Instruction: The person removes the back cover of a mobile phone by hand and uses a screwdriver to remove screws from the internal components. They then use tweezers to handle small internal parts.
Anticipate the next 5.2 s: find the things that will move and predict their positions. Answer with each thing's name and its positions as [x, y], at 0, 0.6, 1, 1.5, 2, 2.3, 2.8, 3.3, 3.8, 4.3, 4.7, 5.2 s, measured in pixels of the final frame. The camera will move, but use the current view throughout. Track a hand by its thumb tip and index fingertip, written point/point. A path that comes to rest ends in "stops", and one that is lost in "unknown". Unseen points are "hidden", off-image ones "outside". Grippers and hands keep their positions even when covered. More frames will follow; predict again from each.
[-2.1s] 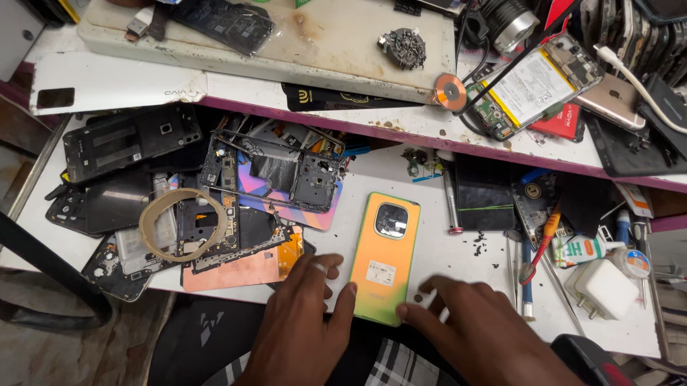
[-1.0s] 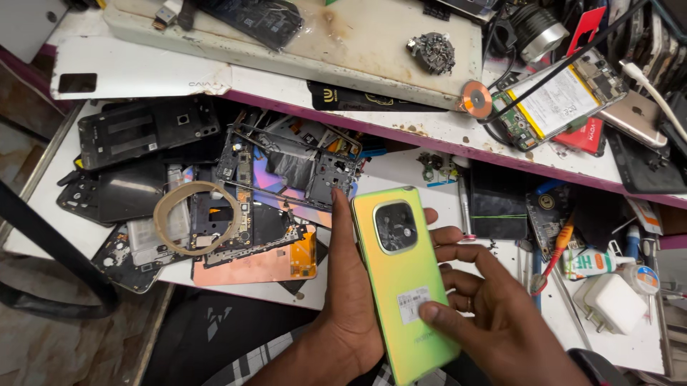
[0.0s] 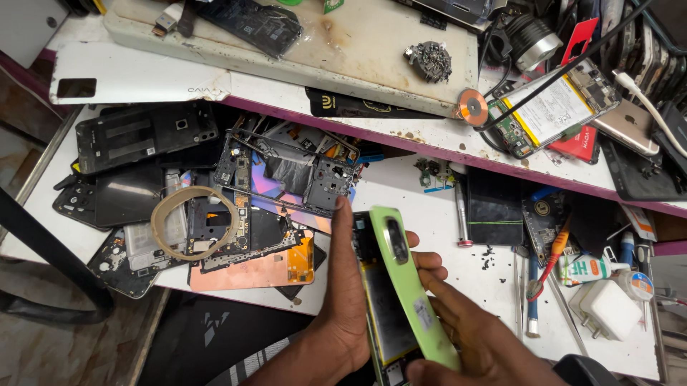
green smartphone body with white battery: [382, 302] [372, 291] [351, 286] [357, 296] [366, 301] [361, 302] [355, 304] [353, 307] [353, 306] [355, 308] [365, 297] [366, 302]
phone back cover, iridescent green with gray inside: [414, 291] [444, 269] [446, 251] [435, 254] [421, 257] stops
silver precision screwdriver with red cap: [460, 208] [460, 208] [460, 208] [460, 208] [460, 208] [460, 208] [460, 208] [464, 214] [483, 225] [503, 237] [497, 238] [468, 250]
left hand: [334, 201]/[414, 241] [310, 192]/[404, 217] [290, 190]/[390, 230] [297, 199]/[391, 236] [316, 208]/[391, 236] [315, 210]/[386, 237] [318, 209]/[390, 241] [319, 210]/[397, 249] [318, 210]/[397, 248] [320, 211]/[397, 249] [338, 207]/[412, 232] [347, 215]/[412, 235]
right hand: [412, 366]/[412, 276] [479, 329]/[461, 290] [473, 285]/[455, 279] [459, 284]/[463, 267] [459, 288]/[460, 273] [457, 310]/[458, 305] [492, 245]/[495, 232] [456, 254]/[468, 247] [555, 214]/[556, 192] [496, 246]/[508, 234] [500, 236]/[521, 238] [459, 252]/[478, 248]

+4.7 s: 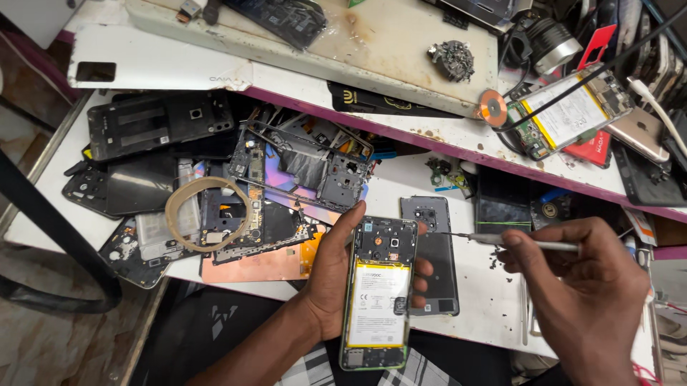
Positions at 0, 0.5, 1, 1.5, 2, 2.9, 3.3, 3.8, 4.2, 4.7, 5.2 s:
silver precision screwdriver with red cap: [509, 240] [481, 250] [477, 256] [465, 247] [473, 236] [474, 238] [473, 239] [471, 243] [470, 244] [474, 248] [469, 257]
left hand: [355, 202]/[428, 231] [364, 211]/[427, 234] [368, 216]/[426, 233] [363, 214]/[422, 231] [366, 211]/[424, 230] [363, 208]/[423, 230] stops
right hand: [517, 239]/[538, 241] [477, 253]/[496, 249] [463, 246]/[485, 259] [443, 259]/[465, 242] [470, 256]/[481, 233] [470, 242]/[483, 230] [466, 244]/[482, 231] [465, 248]/[485, 240] [461, 251]/[474, 243] [474, 260]/[485, 249] [465, 265]/[479, 254]

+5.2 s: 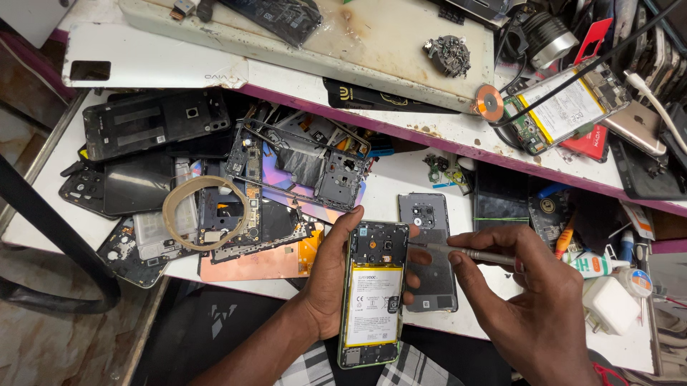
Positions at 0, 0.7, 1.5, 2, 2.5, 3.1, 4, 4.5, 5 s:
silver precision screwdriver with red cap: [464, 252] [463, 255] [456, 257] [458, 245] [460, 248] [461, 256] [448, 266] [455, 267] [452, 258]
right hand: [459, 260]/[473, 248] [457, 259]/[471, 249] [449, 254]/[465, 258] [458, 251]/[471, 246] [454, 256]/[476, 232] [454, 261]/[466, 241] [440, 272]/[447, 249] [444, 273]/[454, 231] [445, 274]/[454, 249]

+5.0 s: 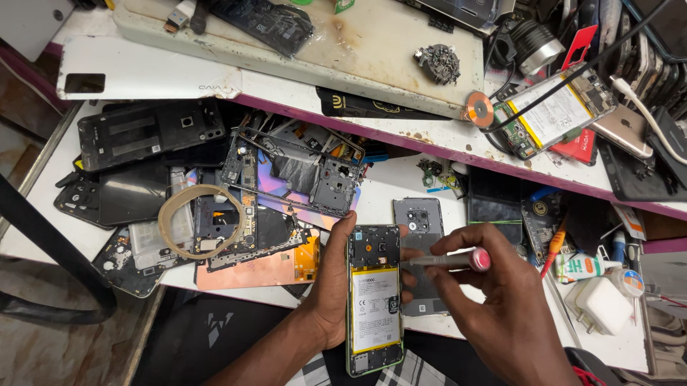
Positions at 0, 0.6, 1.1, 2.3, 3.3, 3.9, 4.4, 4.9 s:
silver precision screwdriver with red cap: [442, 261] [448, 268] [456, 264] [451, 271] [455, 268] [435, 275] [425, 275] [425, 266]
right hand: [436, 277]/[444, 252] [438, 263]/[454, 272] [455, 269]/[465, 263] [446, 276]/[457, 273] [449, 270]/[462, 266] [424, 273]/[434, 268] [419, 272]/[422, 267] [420, 275]/[421, 253]

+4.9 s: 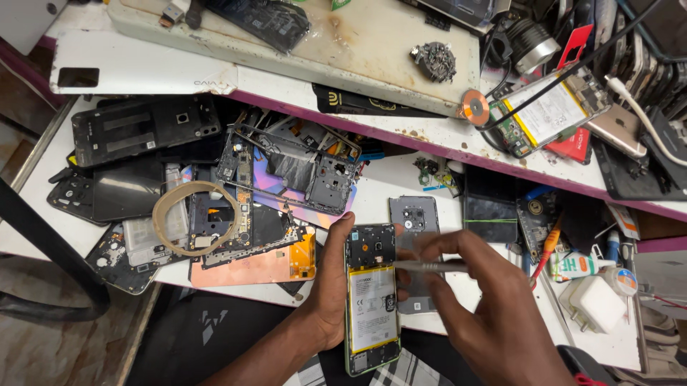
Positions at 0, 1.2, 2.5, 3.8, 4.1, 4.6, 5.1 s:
silver precision screwdriver with red cap: [425, 266] [428, 267] [446, 252] [444, 246] [434, 239] [440, 244] [440, 245]
left hand: [345, 216]/[405, 231] [346, 217]/[404, 233] [352, 220]/[411, 239] [357, 226]/[409, 245] [355, 225]/[405, 240] stops
right hand: [420, 275]/[421, 253] [417, 271]/[433, 249] [439, 254]/[450, 246] [440, 244]/[441, 231] [430, 258]/[431, 224] [443, 265]/[439, 230] [441, 264]/[443, 227]

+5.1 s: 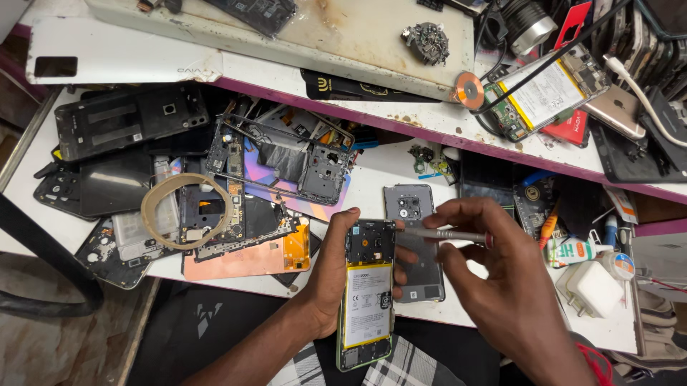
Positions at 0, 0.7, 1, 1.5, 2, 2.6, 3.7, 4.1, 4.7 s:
silver precision screwdriver with red cap: [438, 234] [446, 240] [437, 243] [429, 252] [423, 247] [432, 237] [443, 238] [433, 238] [432, 246]
right hand: [439, 253]/[440, 216] [441, 249]/[454, 219] [428, 247]/[443, 218] [421, 244]/[432, 237] [412, 258]/[416, 247] [427, 256]/[427, 222] [431, 241]/[444, 221] [422, 242]/[435, 222] [416, 239]/[427, 229]

